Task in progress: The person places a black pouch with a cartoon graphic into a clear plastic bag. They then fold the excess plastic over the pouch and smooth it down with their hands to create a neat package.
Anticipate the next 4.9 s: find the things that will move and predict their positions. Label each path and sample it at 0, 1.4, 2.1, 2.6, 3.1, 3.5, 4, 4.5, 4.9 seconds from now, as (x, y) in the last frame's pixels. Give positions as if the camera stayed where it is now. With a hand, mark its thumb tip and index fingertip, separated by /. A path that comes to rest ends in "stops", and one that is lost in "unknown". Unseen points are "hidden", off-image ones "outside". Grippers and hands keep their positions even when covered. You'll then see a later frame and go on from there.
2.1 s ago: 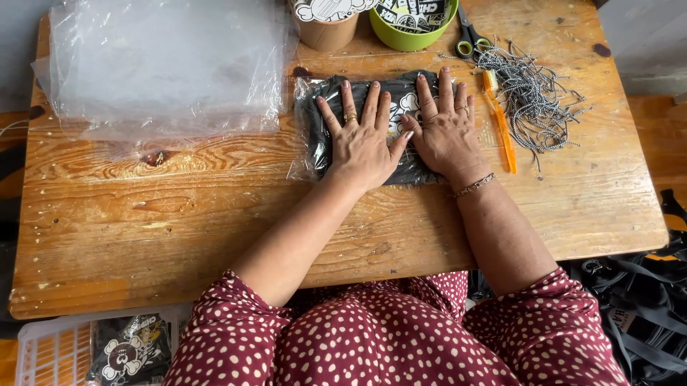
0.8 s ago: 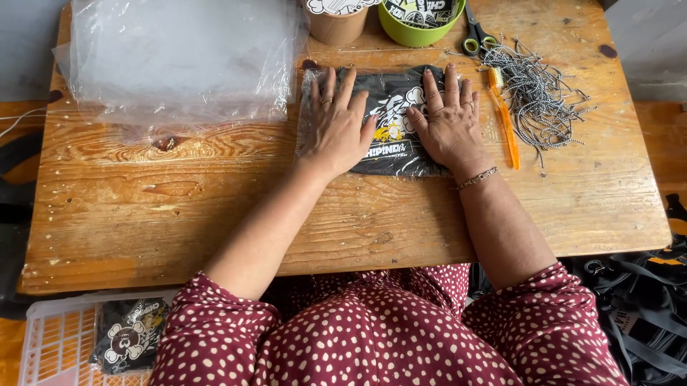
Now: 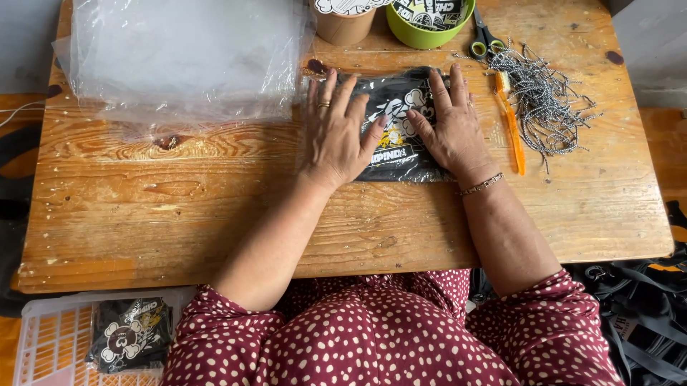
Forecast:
black cartoon pouch in clear plastic bag: (386, 125) (379, 127) (378, 128) (378, 127) (378, 127) (377, 124) (396, 150) (391, 150) (386, 151)
left hand: (383, 120)/(366, 96) (377, 128)/(365, 91) (376, 128)/(364, 93) (376, 130)/(364, 93) (377, 129)/(364, 91) (376, 127)/(361, 91) (374, 111)/(348, 117) (377, 143)/(380, 109) (381, 123)/(355, 130)
right hand: (409, 111)/(432, 69) (375, 131)/(390, 91) (377, 130)/(389, 93) (377, 130)/(389, 92) (377, 130)/(389, 91) (376, 128)/(388, 90) (426, 112)/(441, 90) (383, 122)/(408, 83) (419, 111)/(443, 90)

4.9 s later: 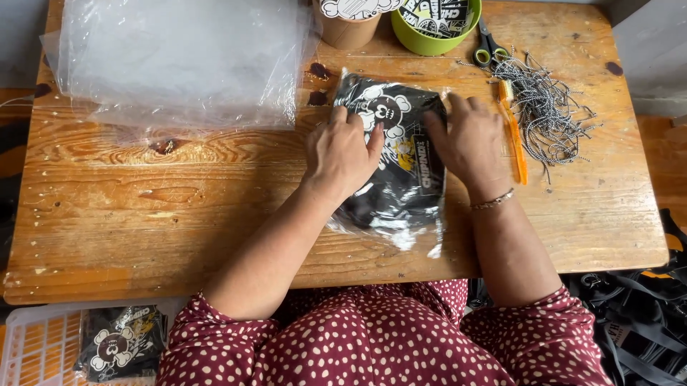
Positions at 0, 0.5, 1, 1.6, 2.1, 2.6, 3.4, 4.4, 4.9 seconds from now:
left hand: (385, 132)/(358, 137) (376, 139)/(364, 97) (383, 141)/(367, 94) (390, 136)/(367, 93) (390, 137)/(368, 92) (386, 139)/(358, 100) (403, 146)/(386, 94) (397, 161)/(368, 102) (399, 188)/(369, 107)
right hand: (422, 119)/(446, 99) (367, 148)/(380, 108) (378, 143)/(392, 102) (395, 123)/(413, 84) (393, 126)/(410, 87) (417, 125)/(428, 88) (405, 133)/(402, 111) (408, 123)/(425, 92) (420, 118)/(444, 85)

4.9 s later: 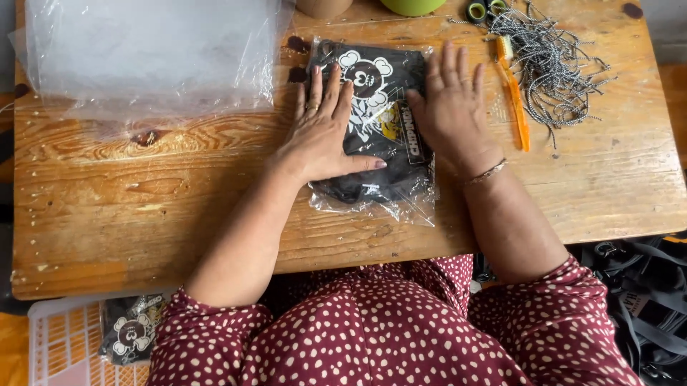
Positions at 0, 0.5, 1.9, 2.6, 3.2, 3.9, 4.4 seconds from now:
black cartoon pouch in clear plastic bag: (371, 127) (378, 120) (368, 123) (379, 117) (377, 128) (380, 137) (391, 135)
left hand: (387, 165)/(350, 79) (345, 127)/(353, 109) (383, 144)/(345, 98) (352, 109)/(320, 89) (375, 133)/(369, 121) (377, 120)/(392, 118) (366, 110)/(362, 77)
right hand: (406, 87)/(431, 48) (400, 92)/(402, 80) (365, 124)/(374, 72) (464, 108)/(470, 119) (448, 138)/(456, 103) (413, 65)/(399, 42) (434, 108)/(458, 74)

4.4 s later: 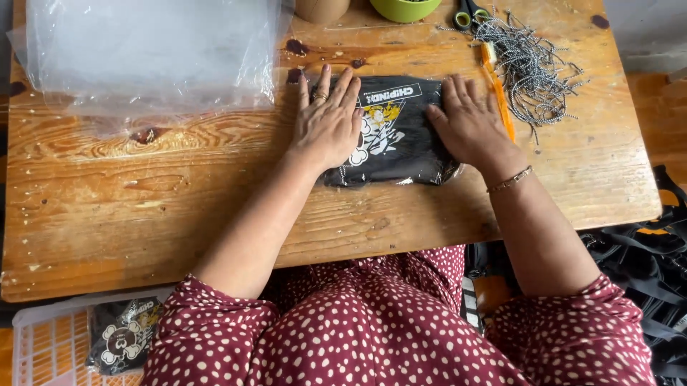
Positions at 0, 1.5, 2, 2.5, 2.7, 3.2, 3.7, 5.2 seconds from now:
left hand: (362, 108)/(357, 78) (371, 113)/(359, 77) (371, 113)/(359, 78) (370, 116)/(359, 79) (370, 115)/(359, 79) (375, 114)/(359, 76) (368, 114)/(359, 77) (366, 101)/(356, 70)
right hand: (426, 105)/(447, 75) (379, 128)/(400, 87) (378, 131)/(399, 88) (377, 131)/(398, 89) (377, 131)/(397, 89) (360, 114)/(374, 75) (375, 124)/(385, 86) (437, 103)/(471, 75)

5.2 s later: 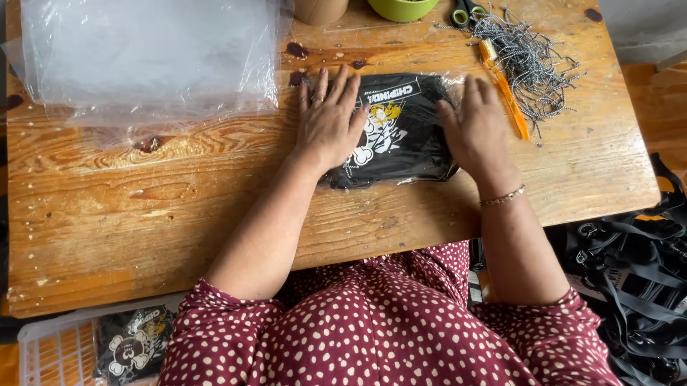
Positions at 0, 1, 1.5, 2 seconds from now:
black cartoon pouch in clear plastic bag: (383, 130) (371, 123) (366, 121) (361, 124)
left hand: (369, 102)/(358, 71) (327, 83)/(311, 94) (327, 123)/(308, 132) (341, 133)/(294, 134)
right hand: (440, 102)/(472, 73) (428, 107)/(439, 90) (399, 117)/(422, 90) (423, 104)/(420, 105)

